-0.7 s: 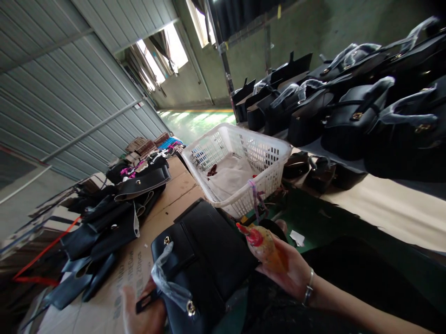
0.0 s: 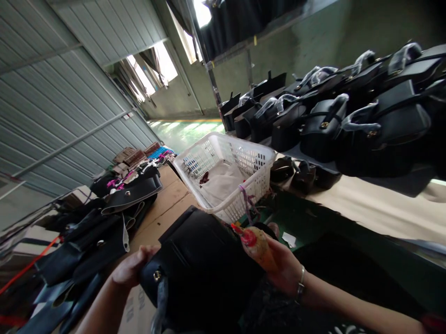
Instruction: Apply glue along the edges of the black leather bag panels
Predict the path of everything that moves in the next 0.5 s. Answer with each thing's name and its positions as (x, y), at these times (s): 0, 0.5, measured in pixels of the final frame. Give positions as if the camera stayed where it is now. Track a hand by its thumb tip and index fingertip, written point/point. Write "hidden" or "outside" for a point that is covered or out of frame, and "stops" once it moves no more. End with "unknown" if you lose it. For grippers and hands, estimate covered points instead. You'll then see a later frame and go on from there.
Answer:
glue squeeze bottle with red nozzle: (259, 249) (256, 237)
black leather bag with gold clasp: (199, 274) (197, 255)
left hand: (147, 250)/(166, 257) (149, 262)/(167, 245)
right hand: (259, 233)/(247, 232) (256, 221)/(243, 222)

